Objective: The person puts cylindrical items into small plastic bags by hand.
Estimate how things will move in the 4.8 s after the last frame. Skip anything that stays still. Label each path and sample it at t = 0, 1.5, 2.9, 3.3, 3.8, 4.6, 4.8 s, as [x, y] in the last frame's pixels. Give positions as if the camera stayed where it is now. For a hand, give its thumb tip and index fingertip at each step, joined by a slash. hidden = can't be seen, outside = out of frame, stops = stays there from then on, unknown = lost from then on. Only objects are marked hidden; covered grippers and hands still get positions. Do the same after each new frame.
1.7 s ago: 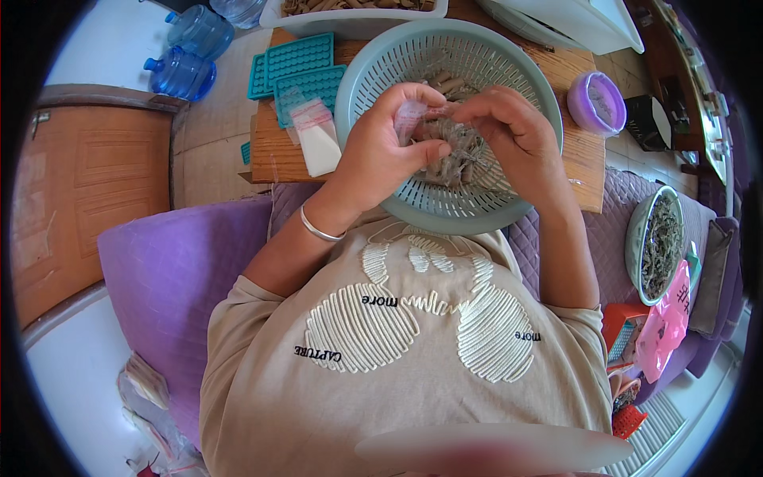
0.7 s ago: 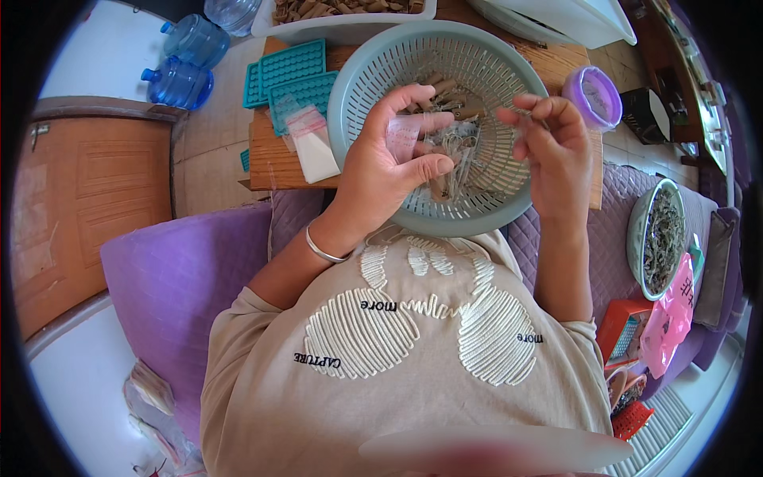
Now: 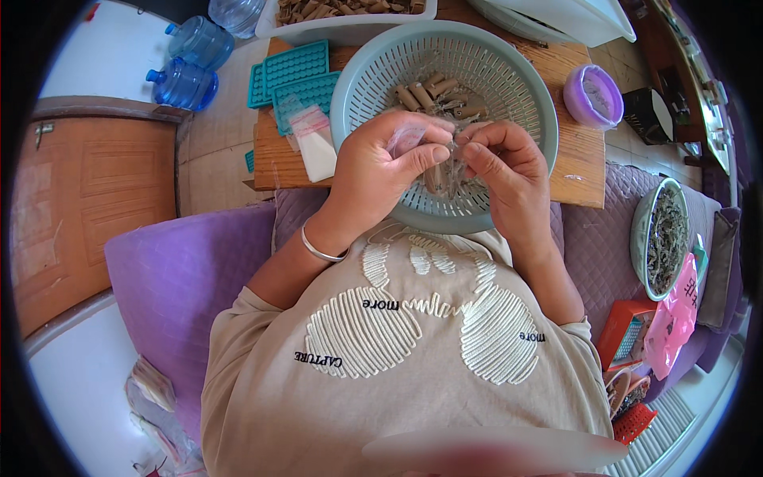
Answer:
bundle of small clear plastic bags: [405, 138] [407, 108] [393, 123] [364, 139] [397, 113] [359, 115] [390, 112]
small clear bag with a brown cylinder: [445, 167] [462, 146] hidden hidden hidden hidden hidden
small clear plastic bag: hidden hidden [433, 128] [454, 121] [456, 103] [393, 71] [414, 68]
left hand: [445, 156]/[442, 135] [454, 133]/[439, 98] [421, 123]/[429, 96] [401, 129]/[399, 102] [434, 130]/[432, 116] [391, 104]/[387, 93] [420, 111]/[410, 91]
right hand: [470, 150]/[472, 143] [488, 129]/[503, 119] [440, 132]/[440, 125] [454, 133]/[464, 128] [478, 128]/[490, 101] [487, 149]/[478, 135] [493, 122]/[489, 104]

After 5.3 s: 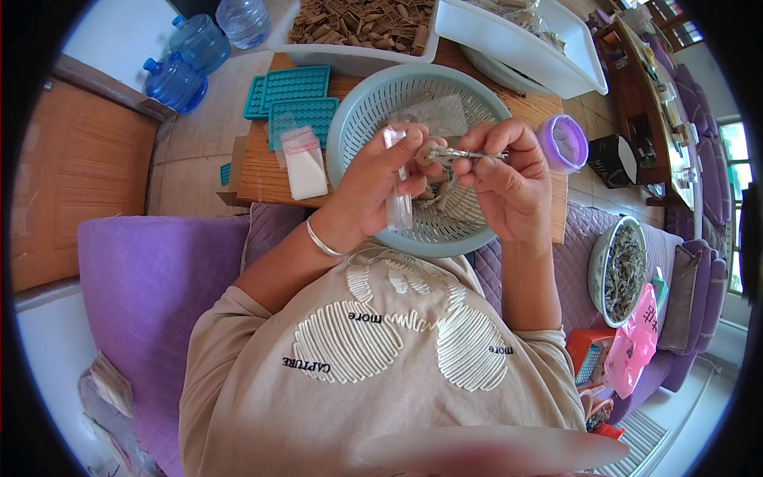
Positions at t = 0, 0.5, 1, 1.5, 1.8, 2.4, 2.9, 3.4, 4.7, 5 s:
bundle of small clear plastic bags: [397, 176] [386, 143] [398, 135] [404, 141] [408, 144] [416, 152] [407, 142] [408, 150] [404, 153] [395, 151]
small clear plastic bag: [432, 117] [421, 90] [424, 103] [433, 127] [438, 132] [441, 152] [442, 159] [437, 167] [440, 176] [443, 175]
brown cylinder with string: [429, 155] [436, 158] [455, 141] [439, 136] [437, 143] [444, 147] [446, 150] [441, 165] [442, 178] [446, 177]
left hand: [414, 132]/[424, 135] [433, 147]/[409, 114] [422, 141]/[406, 124] [422, 152]/[419, 140] [426, 151]/[427, 121] [437, 176]/[437, 131] [449, 167]/[440, 132] [449, 175]/[442, 136] [446, 168]/[431, 128] [434, 163]/[426, 140]
right hand: [488, 163]/[492, 149] [471, 147]/[478, 138] [464, 158]/[475, 145] [458, 153]/[459, 138] [458, 159]/[456, 143] [458, 156]/[459, 131] [464, 150]/[456, 131] [472, 157]/[452, 151] [474, 167]/[474, 165] [459, 166]/[468, 157]

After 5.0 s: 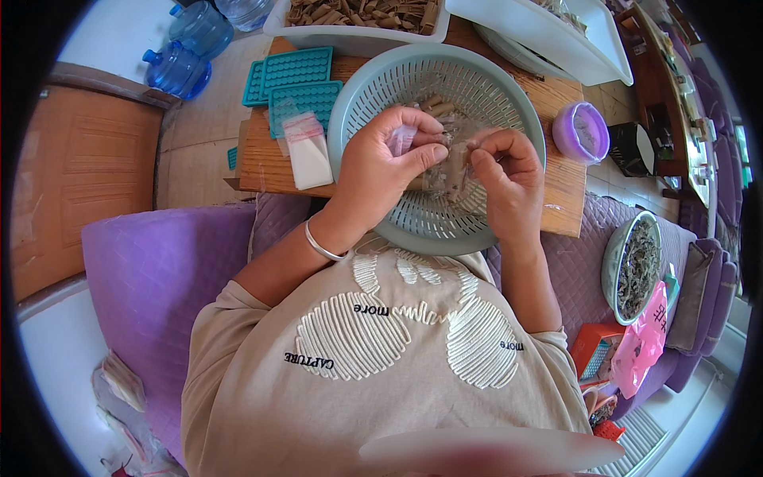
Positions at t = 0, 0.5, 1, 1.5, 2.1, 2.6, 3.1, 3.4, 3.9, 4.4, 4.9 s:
bundle of small clear plastic bags: [401, 140] [383, 144] [426, 138] [418, 134] [389, 176] [428, 133] [417, 114] [389, 119] [444, 140] [357, 101] [386, 120]
small clear plastic bag: [453, 167] [458, 172] [477, 168] [487, 153] hidden hidden hidden hidden hidden hidden hidden
brown cylinder with string: [457, 169] [472, 179] [485, 172] [494, 157] hidden hidden hidden hidden hidden hidden hidden
small clear plastic bag: hidden hidden hidden hidden hidden [447, 165] [461, 146] [474, 137] [474, 142] [425, 86] [423, 87]
left hand: [443, 153]/[435, 127] [420, 155]/[418, 151] [469, 167]/[476, 124] [450, 137]/[456, 143] [422, 195]/[447, 169] [455, 131]/[480, 110] [437, 111]/[449, 83] [431, 131]/[433, 107] [447, 163]/[451, 147] [395, 107]/[396, 103] [414, 127]/[403, 110]
right hand: [471, 157]/[481, 147] [498, 155]/[502, 142] [512, 149]/[518, 143] [523, 127]/[522, 122] [522, 128]/[535, 118] [457, 159]/[455, 155] [466, 147]/[475, 127] [476, 144]/[491, 124] [493, 150]/[511, 115] [476, 178]/[467, 166] [485, 160]/[483, 154]

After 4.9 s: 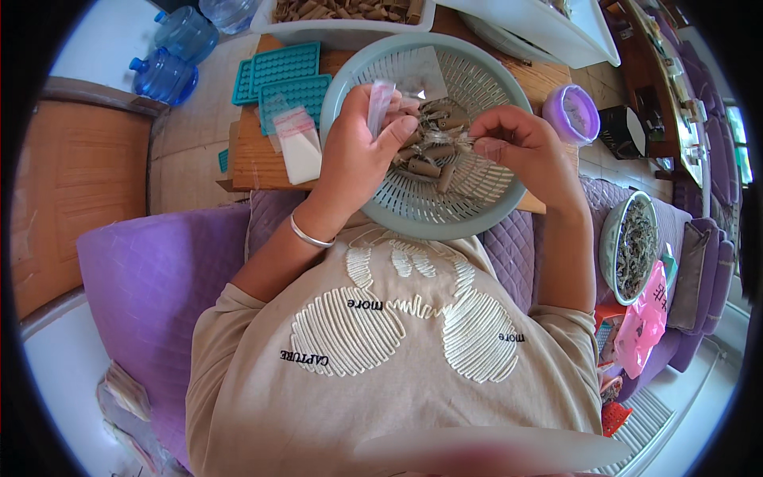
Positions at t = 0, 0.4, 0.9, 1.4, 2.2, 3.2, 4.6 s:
bundle of small clear plastic bags: [379, 110] [404, 136] [362, 64] [363, 77] [402, 99] [433, 134] [425, 127]
small clear plastic bag: [415, 75] [440, 106] [406, 26] [434, 56] [439, 67] [440, 105] [448, 126]
brown cylinder with string: [439, 151] [440, 124] [415, 92] [426, 114] [446, 124] [451, 115] [445, 136]
left hand: [408, 115]/[396, 100] [402, 94]/[434, 108] [400, 64]/[400, 54] [414, 89]/[399, 70] [432, 102]/[417, 93] [423, 138]/[428, 102] [447, 159]/[435, 79]
right hand: [479, 145]/[477, 140] [497, 128]/[494, 114] [505, 154]/[500, 129] [489, 127]/[489, 116] [456, 141]/[465, 127] [473, 131]/[471, 108] [473, 112]/[475, 102]

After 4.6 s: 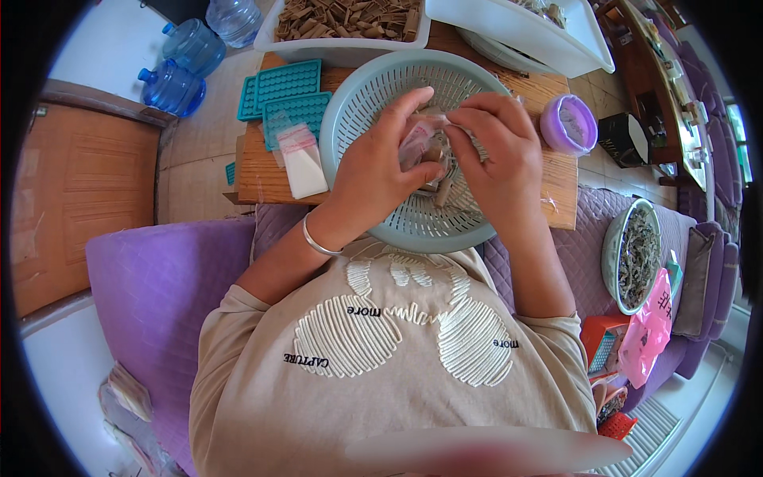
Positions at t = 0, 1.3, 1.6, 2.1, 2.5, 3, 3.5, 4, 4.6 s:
bundle of small clear plastic bags: [417, 142] [391, 142] [391, 163] [375, 102] [371, 77] [407, 144] [379, 147] [412, 153] [417, 146]
small clear plastic bag: [439, 141] [433, 164] [440, 184] [459, 135] [539, 33] hidden hidden hidden hidden
brown cylinder with string: [436, 150] [431, 176] [436, 190] [470, 146] [542, 36] hidden hidden hidden hidden
left hand: [440, 173]/[426, 96] [429, 155]/[419, 135] [426, 174]/[429, 161] [423, 116]/[425, 96] [412, 79]/[413, 68] [430, 127]/[441, 112] [405, 133]/[414, 118] [428, 148]/[443, 128] [417, 143]/[428, 117]
right hand: [462, 126]/[464, 116] [461, 155]/[472, 131] [470, 162]/[470, 130] [501, 129]/[505, 123] [559, 50]/[560, 41] [426, 160]/[429, 153] [456, 149]/[446, 155] [426, 165]/[420, 161] [438, 156]/[432, 150]

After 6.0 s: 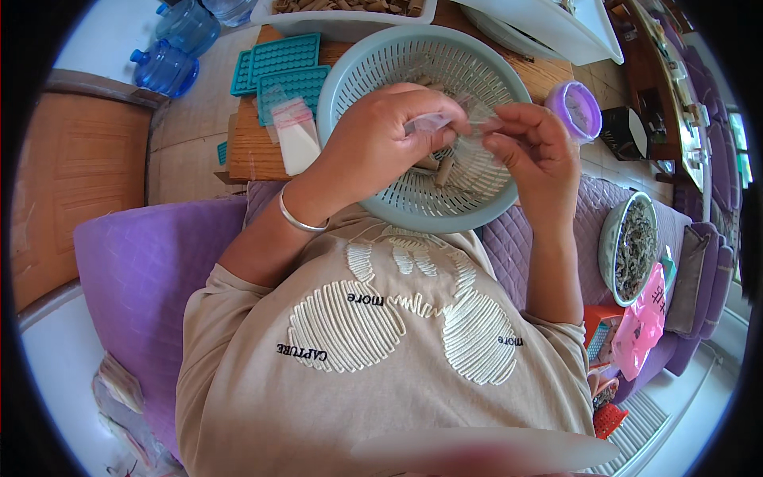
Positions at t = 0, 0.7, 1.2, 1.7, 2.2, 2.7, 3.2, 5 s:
bundle of small clear plastic bags: [427, 123] [328, 77] [363, 97] [372, 112] [396, 104] [410, 101] [431, 117] [412, 106]
small clear plastic bag: [473, 125] [400, 73] [391, 61] [421, 58] [442, 57] [436, 51] [444, 91] [444, 115]
brown cylinder with string: hidden hidden hidden [409, 107] [449, 135] [456, 127] [456, 86] [447, 108]
left hand: [446, 143]/[457, 126] [371, 83]/[373, 85] [387, 96]/[380, 83] [399, 81]/[414, 83] [442, 110]/[421, 71] [449, 107]/[418, 73] [435, 127]/[424, 105] [452, 140]/[440, 86]
right hand: [485, 140]/[501, 110] [437, 121]/[440, 108] [455, 114]/[455, 106] [504, 116]/[503, 98] [511, 115]/[518, 108] [461, 136]/[475, 118] [476, 115]/[480, 102] [460, 120]/[449, 103]

